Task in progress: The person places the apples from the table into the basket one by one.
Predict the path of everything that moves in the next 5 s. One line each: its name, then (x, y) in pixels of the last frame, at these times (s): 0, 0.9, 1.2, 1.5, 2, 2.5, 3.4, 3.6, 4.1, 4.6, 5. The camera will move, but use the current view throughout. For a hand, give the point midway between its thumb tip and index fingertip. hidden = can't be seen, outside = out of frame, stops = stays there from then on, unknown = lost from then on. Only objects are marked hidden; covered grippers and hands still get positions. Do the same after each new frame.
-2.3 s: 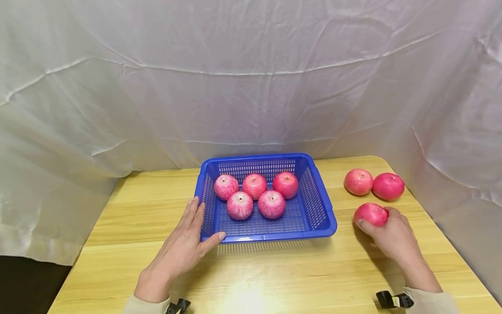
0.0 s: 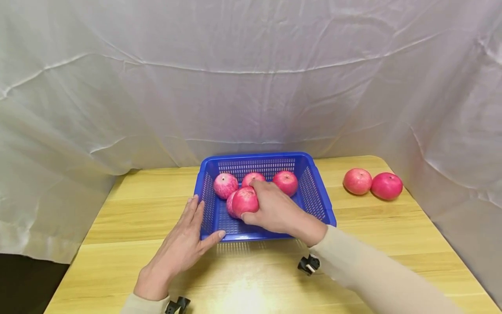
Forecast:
red apple: (246, 202) (222, 216) (221, 219) (220, 221) (220, 222) (221, 223) stops
right hand: (248, 199) (223, 214) (220, 218) (221, 220) (222, 219) (224, 220) (223, 216) (228, 213) (248, 201) (275, 193) (305, 184)

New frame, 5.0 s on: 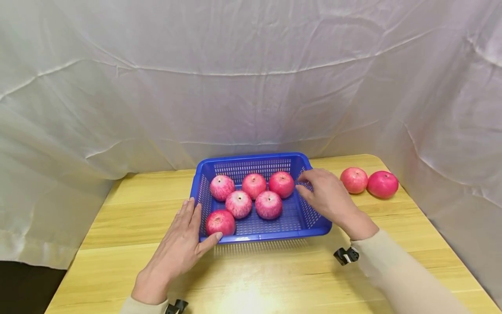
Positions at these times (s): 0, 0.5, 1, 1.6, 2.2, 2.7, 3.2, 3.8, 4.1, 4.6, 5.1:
light pinkish-red apple: (354, 181) (354, 181) (354, 181) (354, 181) (348, 180) (347, 182) (347, 185) (350, 176) (345, 174) (330, 172) (296, 185)
right hand: (300, 184) (333, 174) (358, 165) (359, 170) (354, 176) (351, 182) (351, 183) (353, 175) (347, 173) (331, 173) (299, 183)

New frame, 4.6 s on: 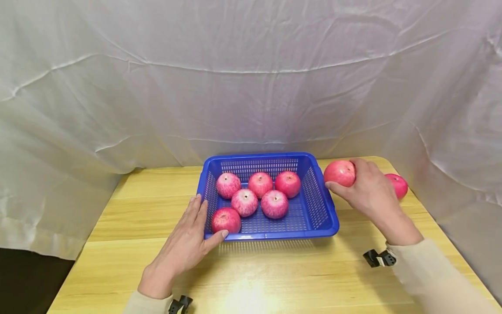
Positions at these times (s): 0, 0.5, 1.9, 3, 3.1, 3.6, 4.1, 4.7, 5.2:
light pinkish-red apple: (340, 174) (305, 186) (252, 212) (254, 218) (254, 218) (255, 219) (257, 220) stops
right hand: (339, 175) (307, 184) (252, 211) (257, 222) (257, 221) (261, 220) (263, 220) (262, 220) (267, 213)

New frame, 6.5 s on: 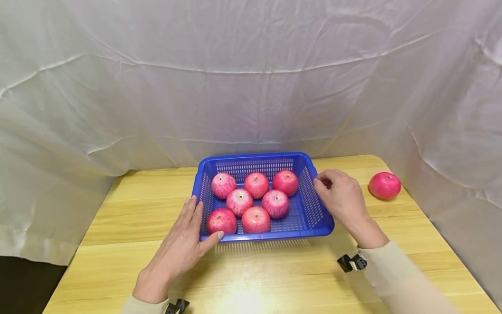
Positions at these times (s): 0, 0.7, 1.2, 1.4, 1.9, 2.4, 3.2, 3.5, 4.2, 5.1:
deep pink-red apple: (385, 186) (385, 186) (385, 186) (385, 186) (385, 186) (385, 186) (379, 184) (379, 183) (374, 183) (362, 186)
right hand: (318, 181) (353, 181) (372, 178) (375, 179) (379, 180) (381, 179) (387, 178) (385, 182) (378, 182) (365, 187)

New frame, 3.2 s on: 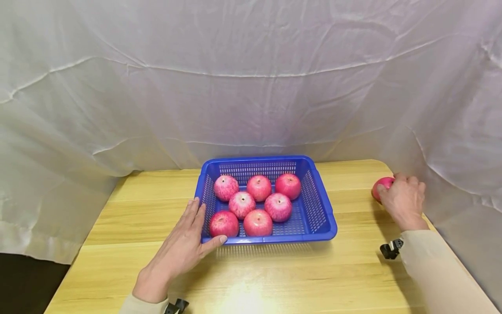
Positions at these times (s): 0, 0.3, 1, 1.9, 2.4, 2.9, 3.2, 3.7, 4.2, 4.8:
deep pink-red apple: (383, 189) (383, 189) (378, 188) (365, 191) (365, 193) (365, 188) (361, 182) (331, 183) (306, 203) (299, 212)
right hand: (391, 182) (389, 186) (382, 186) (368, 192) (368, 193) (368, 187) (362, 180) (332, 180) (305, 202) (301, 210)

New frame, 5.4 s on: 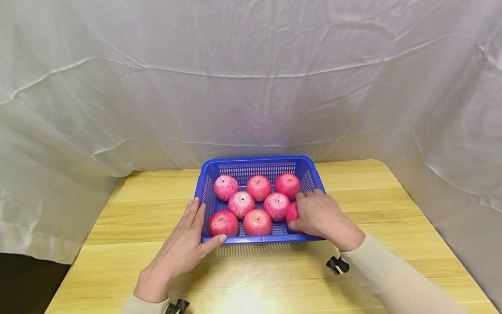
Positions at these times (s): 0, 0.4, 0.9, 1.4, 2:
right hand: (298, 214) (296, 220) (294, 223) (294, 222) (301, 203)

